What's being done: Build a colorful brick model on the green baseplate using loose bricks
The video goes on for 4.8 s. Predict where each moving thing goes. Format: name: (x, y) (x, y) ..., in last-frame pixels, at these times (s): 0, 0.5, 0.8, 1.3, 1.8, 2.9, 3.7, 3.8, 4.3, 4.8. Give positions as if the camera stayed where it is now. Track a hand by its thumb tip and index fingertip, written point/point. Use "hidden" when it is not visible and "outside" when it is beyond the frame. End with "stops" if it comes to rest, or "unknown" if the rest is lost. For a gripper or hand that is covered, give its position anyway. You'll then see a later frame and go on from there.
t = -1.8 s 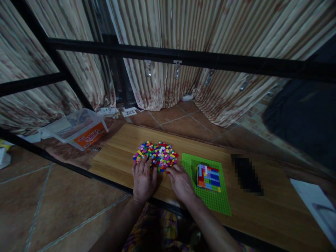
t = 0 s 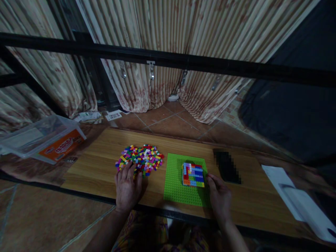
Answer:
small dark brick: (207, 175) (206, 174) (206, 175) (205, 176) (205, 175) (204, 167) (204, 167) (204, 167) (203, 167) hidden
right hand: (209, 178)/(207, 176) (208, 178)/(206, 176) (208, 178)/(206, 176) (207, 178)/(206, 177) (206, 179)/(205, 177) (204, 170)/(204, 168) (204, 169)/(202, 168) (204, 169)/(202, 168) (205, 170)/(201, 167) (206, 169)/(205, 164)

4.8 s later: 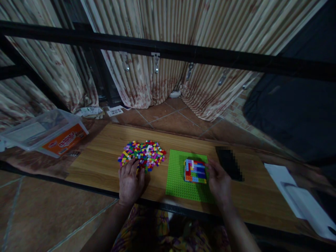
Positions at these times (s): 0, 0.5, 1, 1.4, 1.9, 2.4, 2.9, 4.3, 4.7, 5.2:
small blue brick: hidden hidden hidden hidden hidden hidden (167, 169) (191, 165) stops
right hand: (209, 166)/(208, 161) (209, 166)/(208, 161) (207, 168)/(204, 161) (193, 172)/(190, 166) (151, 172)/(146, 171) (151, 170)/(148, 170) (172, 172)/(167, 170) (193, 170)/(192, 166) (193, 168)/(192, 167) (192, 166)/(192, 167)

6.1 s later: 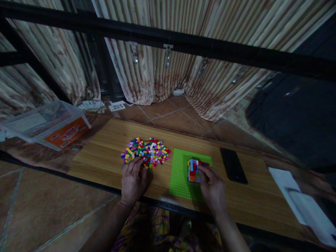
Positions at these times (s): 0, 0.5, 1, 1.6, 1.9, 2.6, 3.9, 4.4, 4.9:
small red brick: hidden hidden hidden (168, 160) (192, 171) (199, 166) hidden hidden hidden
left hand: (145, 168)/(145, 160) (145, 168)/(145, 160) (144, 168)/(144, 160) (144, 168)/(144, 161) (144, 168)/(144, 161) (144, 167)/(144, 160) (144, 168)/(144, 161) (145, 169)/(145, 161) (151, 177)/(154, 173)
right hand: (201, 172)/(196, 167) (199, 175)/(193, 168) (182, 169)/(177, 164) (170, 163)/(166, 163) (193, 175)/(191, 171) (201, 168)/(200, 166) (175, 160)/(168, 156) (165, 158)/(160, 158) (156, 175)/(153, 169)

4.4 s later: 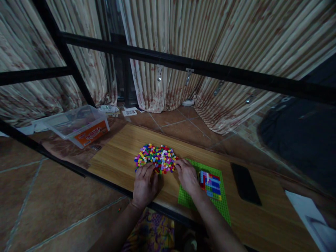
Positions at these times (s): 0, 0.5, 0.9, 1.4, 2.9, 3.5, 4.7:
small yellow brick: hidden (164, 179) (163, 179) (163, 178) (162, 177) (169, 184) (218, 183)
left hand: (157, 174)/(157, 166) (163, 183)/(166, 179) (162, 182)/(164, 182) (162, 181)/(163, 179) (162, 181)/(162, 179) (170, 189)/(170, 185) (174, 212)/(170, 211)
right hand: (176, 165)/(171, 165) (167, 181)/(164, 175) (166, 181)/(165, 175) (213, 187)/(208, 184) (215, 179)/(215, 177) (201, 196)/(195, 188) (221, 185)/(216, 184)

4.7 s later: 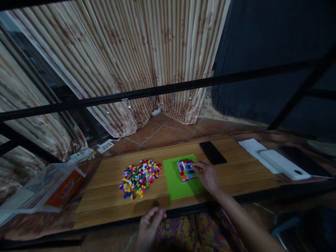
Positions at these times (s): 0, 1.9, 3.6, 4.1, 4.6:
left hand: (164, 211)/(166, 213) (156, 179)/(158, 178) (147, 189)/(149, 186) stops
right hand: (193, 167)/(191, 168) (194, 163)/(195, 161) (201, 168)/(199, 168) (195, 165)/(194, 164) (191, 166)/(191, 164)

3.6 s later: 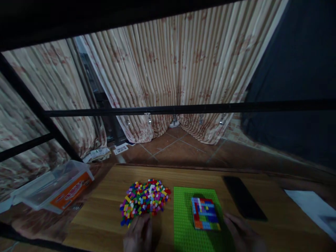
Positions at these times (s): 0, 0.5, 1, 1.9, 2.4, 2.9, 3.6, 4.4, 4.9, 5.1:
white brick: hidden hidden hidden hidden hidden hidden (153, 195) (152, 221) (152, 217) (150, 216)
right hand: (226, 218)/(222, 216) (217, 210)/(214, 206) (211, 209)/(210, 204) (210, 206)/(213, 206) (212, 206)/(214, 207) (166, 202)/(164, 200) (153, 195)/(152, 196) (153, 218)/(151, 216) (156, 215)/(154, 214) (160, 213)/(156, 211)

